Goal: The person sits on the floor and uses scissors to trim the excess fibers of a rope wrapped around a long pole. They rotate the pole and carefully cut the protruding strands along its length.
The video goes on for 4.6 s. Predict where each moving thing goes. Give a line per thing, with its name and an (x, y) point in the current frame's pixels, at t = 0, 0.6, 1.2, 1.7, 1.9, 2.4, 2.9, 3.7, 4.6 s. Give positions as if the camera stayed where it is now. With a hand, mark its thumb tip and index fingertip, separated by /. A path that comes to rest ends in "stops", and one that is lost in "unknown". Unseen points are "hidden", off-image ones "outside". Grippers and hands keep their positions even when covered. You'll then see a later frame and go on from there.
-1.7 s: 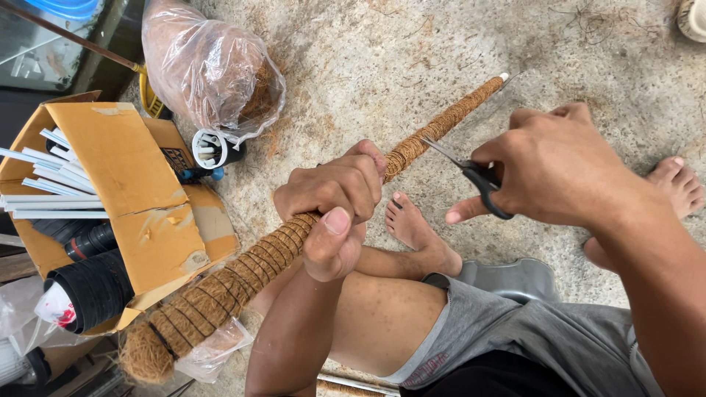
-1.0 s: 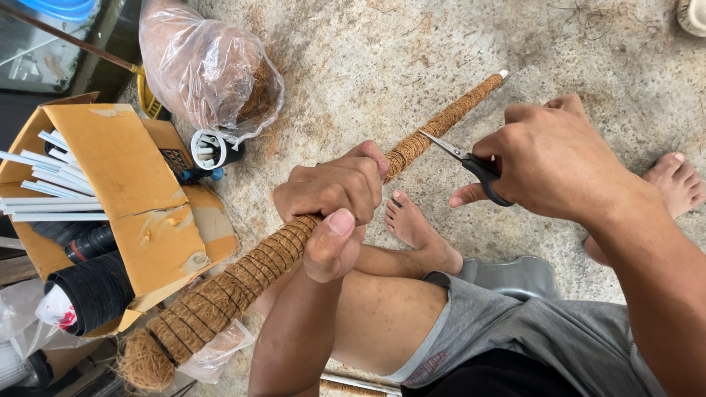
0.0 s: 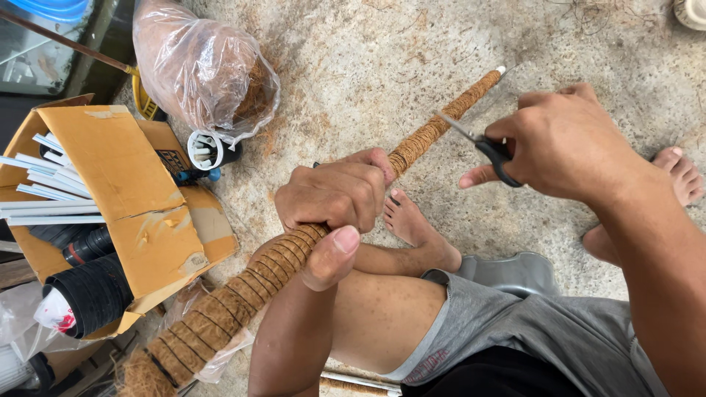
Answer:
long coir-wrapped pole: (395, 162) (393, 167) (367, 148) (358, 145) (352, 146) (359, 149) (374, 150) (374, 148) (356, 142)
black-handled scissors: (483, 144) (494, 137) (460, 141) (444, 149) (447, 145) (452, 150) (469, 147) (470, 130) (439, 152)
left hand: (358, 234)/(330, 237) (351, 242)/(329, 245) (292, 199)/(310, 186) (275, 178)/(296, 179) (278, 178)/(295, 181) (305, 183)/(314, 186) (323, 197)/(328, 196) (320, 185)/(324, 186) (321, 159)/(322, 160)
right hand: (467, 196)/(511, 166) (471, 182)/(527, 162) (432, 172)/(488, 163) (416, 187)/(472, 171) (425, 193)/(483, 168) (433, 193)/(501, 181) (461, 198)/(518, 175) (448, 179)/(510, 170) (417, 198)/(475, 176)

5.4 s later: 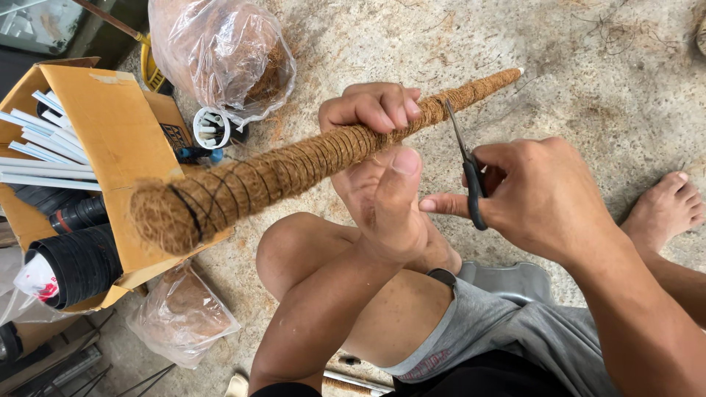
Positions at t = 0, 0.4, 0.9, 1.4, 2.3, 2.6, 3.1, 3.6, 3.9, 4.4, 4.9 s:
long coir-wrapped pole: (399, 124) (409, 134) (435, 143) (430, 138) (425, 134) (437, 139) (435, 134) (441, 131) (433, 132) (436, 128) (446, 132)
black-handled scissors: (469, 167) (475, 168) (482, 172) (497, 172) (469, 177) (474, 174) (479, 171) (487, 166) (492, 162) (495, 161) (498, 155)
left hand: (413, 156)/(387, 127) (428, 176)/(395, 140) (441, 205)/(411, 169) (403, 207)/(386, 179) (414, 218)/(382, 158) (437, 232)/(392, 163) (431, 225)/(391, 160) (435, 223)/(398, 154) (421, 216)/(390, 154) (417, 213)/(390, 150) (428, 219)/(402, 161)
right hand: (429, 209)/(508, 207) (445, 214)/(519, 202) (469, 215)/(508, 190) (474, 227)/(533, 196) (434, 222)/(509, 206) (440, 213)/(504, 207) (450, 212)/(518, 208) (462, 219)/(519, 187) (471, 210)/(526, 183) (475, 214)/(526, 178) (485, 211)/(540, 182)

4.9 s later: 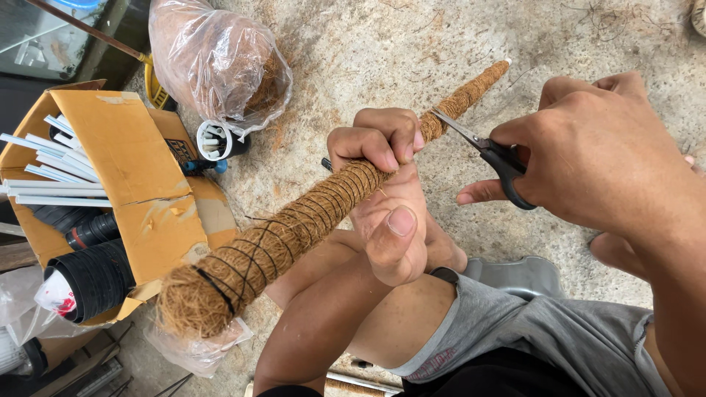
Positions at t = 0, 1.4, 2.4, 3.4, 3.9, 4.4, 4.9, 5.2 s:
long coir-wrapped pole: (422, 131) (400, 135) (395, 136) (394, 143) (399, 141) (391, 132) (397, 132) (403, 134)
black-handled scissors: (488, 151) (462, 162) (444, 166) (462, 163) (461, 154) (481, 133) (460, 156) (480, 143)
left hand: (409, 216)/(384, 161) (359, 183)/(373, 144) (344, 173)/(351, 150) (356, 178)/(360, 154) (367, 182)/(371, 156) (347, 159)/(358, 139) (338, 158)/(345, 162) (334, 159)/(349, 178)
right hand: (477, 208)/(532, 175) (434, 207)/(497, 185) (411, 213)/(476, 197) (441, 210)/(498, 188) (445, 220)/(489, 168) (444, 183)/(486, 158) (426, 196)/(478, 178) (451, 185)/(511, 170)

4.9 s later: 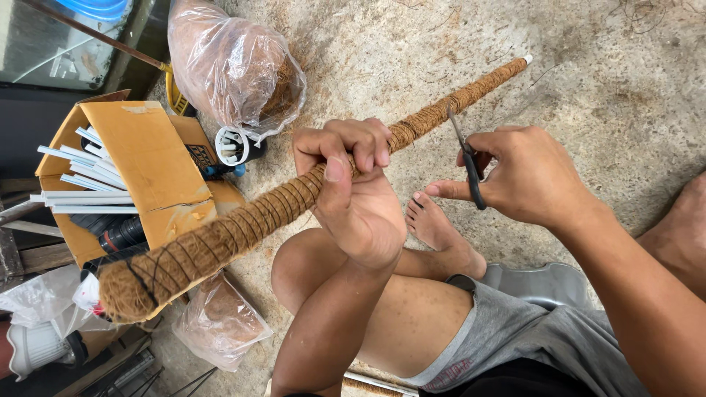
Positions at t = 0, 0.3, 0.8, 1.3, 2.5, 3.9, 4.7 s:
long coir-wrapped pole: (397, 136) (403, 138) (413, 148) (430, 150) (410, 128) (411, 131) (427, 131)
black-handled scissors: (468, 156) (489, 141) (490, 148) (496, 155) (467, 154) (486, 142) (511, 127)
left hand: (338, 163)/(346, 166) (333, 165)/(350, 182) (343, 174)/(356, 205) (382, 192)/(379, 215) (382, 187)/(375, 148) (379, 188)/(369, 144) (388, 194)/(376, 156)
right hand: (433, 196)/(486, 177) (458, 184)/(521, 169) (469, 197)/(533, 171) (486, 202)/(535, 172) (437, 197)/(505, 181) (461, 190)/(531, 170) (487, 180)/(559, 160)

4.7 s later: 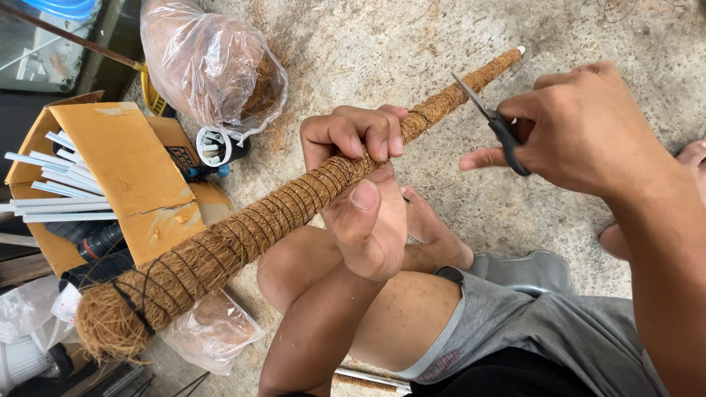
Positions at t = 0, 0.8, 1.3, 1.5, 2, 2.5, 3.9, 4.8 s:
long coir-wrapped pole: (408, 128) (385, 118) (376, 117) (377, 118) (378, 120) (372, 117) (384, 133) (381, 142)
black-handled scissors: (495, 122) (457, 135) (463, 127) (471, 122) (469, 122) (462, 128) (497, 113) (509, 111)
left hand: (370, 194)/(358, 155) (352, 173)/(328, 130) (344, 169)/(321, 129) (344, 169)/(322, 130) (348, 167)/(325, 133) (345, 163)/(320, 129) (332, 162)/(330, 163) (310, 161)/(323, 190)
right hand: (474, 176)/(544, 154) (427, 184)/(489, 156) (439, 177)/(501, 150) (445, 167)/(513, 145) (452, 167)/(509, 140) (435, 177)/(500, 151) (476, 158)/(529, 137) (487, 157)/(541, 136)

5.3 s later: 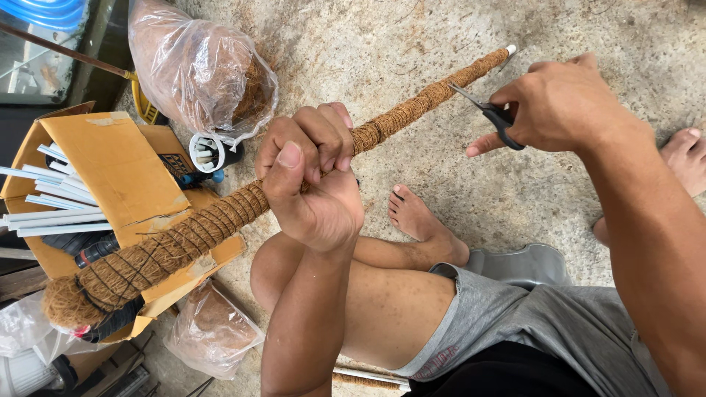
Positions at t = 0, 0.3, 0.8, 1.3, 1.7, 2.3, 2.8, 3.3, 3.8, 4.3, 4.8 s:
long coir-wrapped pole: (365, 136) (364, 137) (348, 109) (306, 39) outside outside outside outside (357, 27) (370, 52) (382, 51)
black-handled scissors: (490, 112) (488, 107) (524, 68) (560, 102) (510, 121) outside outside outside outside outside outside
left hand: (291, 152)/(311, 180) (291, 152)/(311, 184) (277, 120)/(284, 127) (363, 36)/(348, 12) outside outside outside (357, 23)/outside (377, 51)/(389, 30) (387, 74)/(397, 32) (376, 62)/(419, 41)
right hand: (473, 158)/(511, 127) (478, 151)/(511, 126) (487, 100)/(526, 98) (532, 96)/(533, 112) (486, 120)/(493, 132) outside outside outside outside outside outside

